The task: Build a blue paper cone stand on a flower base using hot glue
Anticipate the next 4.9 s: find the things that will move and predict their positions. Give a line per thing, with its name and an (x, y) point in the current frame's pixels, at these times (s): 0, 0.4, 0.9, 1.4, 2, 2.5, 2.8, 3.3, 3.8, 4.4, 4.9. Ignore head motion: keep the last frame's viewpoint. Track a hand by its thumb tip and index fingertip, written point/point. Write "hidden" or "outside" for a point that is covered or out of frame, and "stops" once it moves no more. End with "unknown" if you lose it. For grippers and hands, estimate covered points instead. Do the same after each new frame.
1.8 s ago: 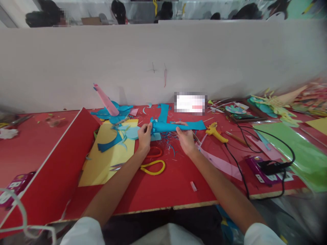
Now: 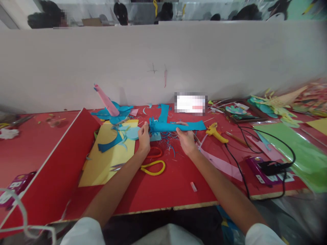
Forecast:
blue paper cone: (170, 127) (169, 127) (170, 127) (170, 127) (170, 128) (171, 126) (171, 126) (173, 129) (172, 132) (171, 135) (170, 134)
left hand: (147, 121)/(148, 132) (148, 122)/(147, 132) (148, 121)/(148, 132) (150, 122)/(149, 131) (149, 121)/(149, 131) (152, 122)/(152, 126) (157, 126)/(154, 128) (156, 125)/(153, 130) (155, 124)/(155, 127) (157, 125)/(155, 127) (157, 125)/(154, 124)
right hand: (176, 128)/(178, 123) (177, 127)/(179, 123) (177, 128)/(179, 123) (175, 129)/(177, 124) (176, 129)/(178, 124) (178, 127)/(180, 123) (179, 127)/(182, 122) (172, 132)/(174, 126) (169, 136)/(170, 128) (167, 139)/(169, 130) (168, 139)/(169, 130)

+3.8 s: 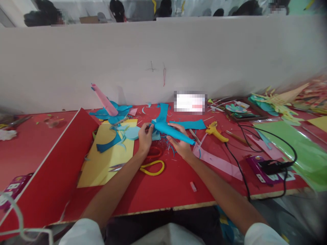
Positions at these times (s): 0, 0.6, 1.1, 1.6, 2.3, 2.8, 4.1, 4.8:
blue paper cone: (171, 131) (170, 135) (169, 134) (173, 136) (177, 136) (175, 135) (163, 115) (148, 110)
light blue paper flower: (132, 133) (132, 133) (132, 133) (132, 133) (132, 133) (132, 133) (130, 130) (144, 131)
left hand: (154, 124)/(153, 127) (156, 125)/(154, 127) (156, 125)/(153, 124) (156, 124)/(155, 124) (159, 129)/(159, 126) (158, 127)/(158, 121) (126, 132)/(126, 133) (136, 133)/(133, 136)
right hand: (168, 136)/(169, 127) (166, 138)/(168, 130) (167, 139)/(168, 130) (166, 138)/(168, 125) (167, 138)/(172, 125) (170, 138)/(173, 129) (162, 120)/(166, 112) (159, 120)/(160, 112)

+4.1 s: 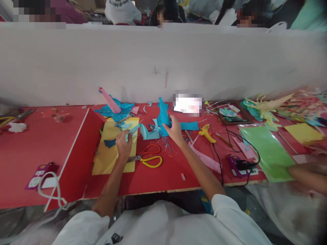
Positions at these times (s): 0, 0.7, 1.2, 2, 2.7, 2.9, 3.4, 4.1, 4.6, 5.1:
blue paper cone: (163, 117) (150, 111) stops
light blue paper flower: (134, 130) (147, 131) (155, 132) (160, 123) (163, 129) (163, 132) (167, 130) (166, 129) (162, 136) (156, 140)
scissors with red and yellow handles: (142, 157) (142, 157) (142, 157) (142, 157) (142, 157) (142, 157) (142, 157) (141, 155) (128, 155) (129, 151)
left hand: (131, 132)/(131, 132) (140, 133)/(137, 135) (145, 124)/(144, 118) (152, 130)/(151, 131) (154, 131)/(154, 128) (154, 131)/(152, 121) (147, 146)/(149, 144) (148, 144)/(151, 141) (144, 136)/(144, 129) (139, 127)/(140, 121)
right hand: (162, 122)/(166, 114) (160, 123)/(161, 115) (163, 136)/(167, 140) (175, 129)/(176, 125) (171, 130)/(171, 125) (170, 132)/(169, 128) (175, 129)/(175, 122) (175, 128)/(173, 124) (171, 134)/(169, 128) (165, 137)/(161, 129)

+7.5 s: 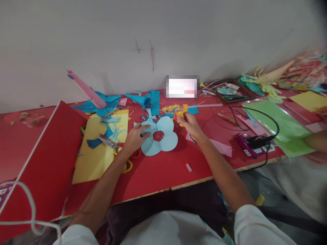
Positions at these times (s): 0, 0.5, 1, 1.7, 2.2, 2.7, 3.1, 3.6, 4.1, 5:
yellow hot glue gun: (177, 112) (178, 112) (174, 120) (170, 122) (171, 122) (174, 121) (175, 121) (176, 121) (176, 122) (176, 125)
right hand: (178, 116)/(177, 117) (174, 117)/(176, 119) (173, 123)/(176, 118) (173, 125)/(172, 118) (175, 124)/(174, 118) (177, 123)/(177, 119) (180, 122)/(178, 119) (178, 124)/(180, 120) stops

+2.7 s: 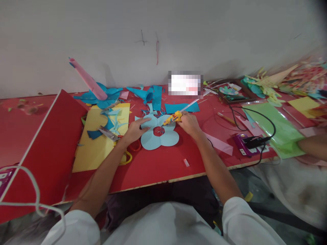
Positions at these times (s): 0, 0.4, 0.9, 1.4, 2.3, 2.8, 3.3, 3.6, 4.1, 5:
yellow hot glue gun: (174, 118) (176, 118) (177, 118) (177, 118) (176, 121) (175, 123) (173, 125) (171, 126) (170, 127) (167, 128)
right hand: (177, 119)/(177, 116) (180, 119)/(179, 116) (179, 121)/(180, 117) (178, 122)/(180, 116) (179, 123)/(178, 119) (179, 124)/(178, 120) (178, 125)/(176, 123) (176, 127)/(173, 124) (174, 128)/(172, 127) (171, 129)/(168, 123)

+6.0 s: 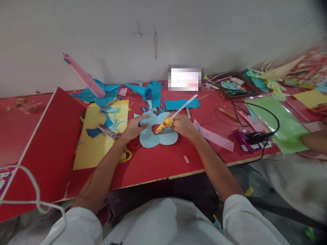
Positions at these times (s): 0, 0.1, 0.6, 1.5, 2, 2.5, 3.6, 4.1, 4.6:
yellow hot glue gun: (166, 125) (165, 125) (164, 123) (163, 123) (163, 122) (163, 121) (168, 117) stops
right hand: (170, 125)/(166, 123) (170, 125)/(166, 123) (169, 123)/(166, 122) (167, 125)/(165, 119) (168, 124)/(164, 119) (169, 122)/(164, 117) (175, 119)/(170, 115) (174, 118)/(173, 113) (171, 119)/(171, 114)

